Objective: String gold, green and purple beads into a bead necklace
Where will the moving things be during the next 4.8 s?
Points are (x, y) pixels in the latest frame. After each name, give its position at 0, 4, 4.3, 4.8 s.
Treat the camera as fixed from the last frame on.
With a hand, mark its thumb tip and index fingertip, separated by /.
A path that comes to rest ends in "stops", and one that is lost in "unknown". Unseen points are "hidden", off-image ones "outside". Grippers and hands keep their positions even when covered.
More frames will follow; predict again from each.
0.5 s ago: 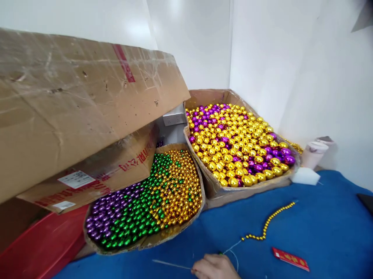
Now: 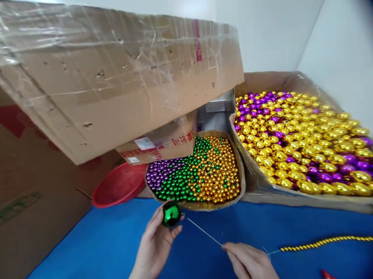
left hand: (164, 212)/(168, 203) (199, 203)/(201, 194) (201, 183)/(204, 182) (214, 180)/(214, 179)

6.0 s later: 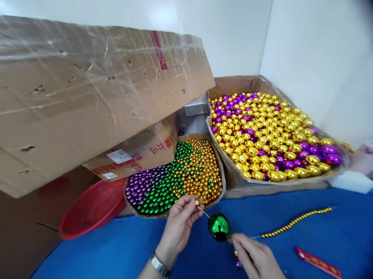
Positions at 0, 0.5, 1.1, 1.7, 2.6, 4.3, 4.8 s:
large green bead: (219, 227) (218, 230) (215, 240) (218, 241) (231, 219) hidden hidden
small gold bead: (197, 202) (209, 216) (207, 229) hidden hidden hidden hidden
left hand: (195, 200)/(197, 198) (204, 219)/(204, 216) (203, 224)/(206, 226) (205, 220)/(209, 218) (224, 228)/(234, 224) (298, 161)/(294, 156) (295, 161)/(291, 157)
right hand: (236, 246)/(230, 248) (230, 248)/(227, 249) (230, 253)/(226, 256) (222, 234)/(213, 229) unknown

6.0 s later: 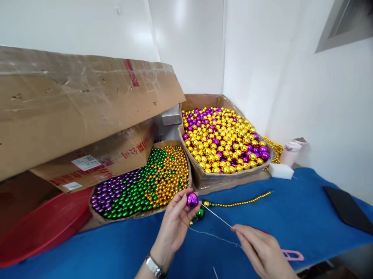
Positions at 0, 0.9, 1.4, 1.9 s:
long beading needle: (217, 216) (211, 233) (203, 225) (200, 223)
large purple bead: (192, 200) (193, 224) (214, 233) (212, 232)
left hand: (188, 197)/(190, 191) (195, 226)/(193, 213) (167, 195)/(169, 193) (182, 188)/(181, 187)
right hand: (242, 239)/(232, 230) (227, 248)/(219, 241) (228, 249)/(221, 237) (223, 246)/(217, 237)

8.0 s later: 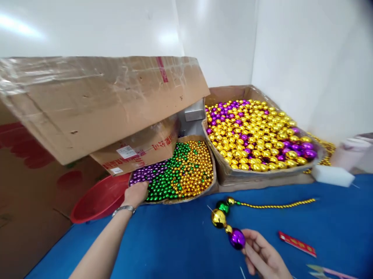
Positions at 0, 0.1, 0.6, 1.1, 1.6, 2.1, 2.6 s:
long beading needle: (211, 209) (212, 209) (203, 212) (204, 211) (218, 213) (235, 215) (255, 218)
small gold bead: (228, 229) (230, 229) (223, 230) (224, 229) (226, 235) (231, 233) (238, 230)
large gold bead: (219, 219) (220, 218) (211, 221) (212, 220) (215, 228) (234, 226) (244, 237)
small purple bead: hidden hidden (192, 202) (197, 206) (207, 222) hidden hidden
left hand: (150, 189)/(148, 189) (150, 188)/(149, 187) (191, 201)/(195, 197) (195, 205)/(199, 203) (208, 219)/(209, 216) (226, 227)/(228, 228) (255, 247)/(249, 215)
right hand: (246, 243)/(239, 237) (247, 242)/(240, 236) (246, 241)/(238, 237) (246, 241)/(240, 235) (244, 244)/(239, 238) (249, 236)/(238, 224) (253, 225)/(242, 226)

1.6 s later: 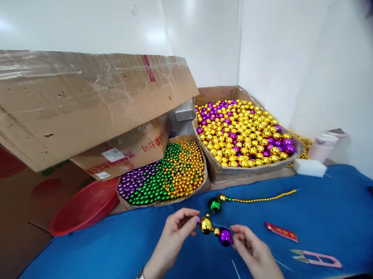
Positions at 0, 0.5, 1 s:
long beading needle: (208, 211) (223, 211) (242, 212)
large purple bead: (225, 237) (224, 230) (222, 230)
small gold bead: (216, 231) (221, 228) (226, 225)
large gold bead: (206, 226) (222, 222) (232, 231)
left hand: (198, 218)/(199, 214) (215, 223)/(216, 224) (242, 239)/(237, 210)
right hand: (233, 238)/(229, 232) (238, 229)/(227, 219) (239, 218)/(230, 221)

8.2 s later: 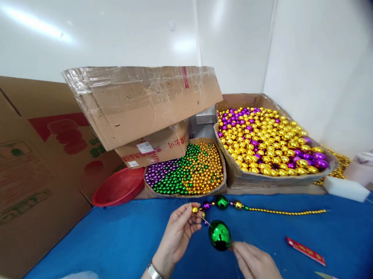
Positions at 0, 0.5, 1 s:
long beading needle: (208, 223) (223, 218) (240, 213)
large green bead: (220, 235) (221, 239) (239, 231)
small gold bead: (195, 210) (219, 235) hidden
left hand: (192, 206)/(198, 205) (212, 222)/(214, 225) (239, 235)/(238, 216)
right hand: (236, 253)/(232, 256) (239, 242)/(229, 235) (244, 224)/(237, 229)

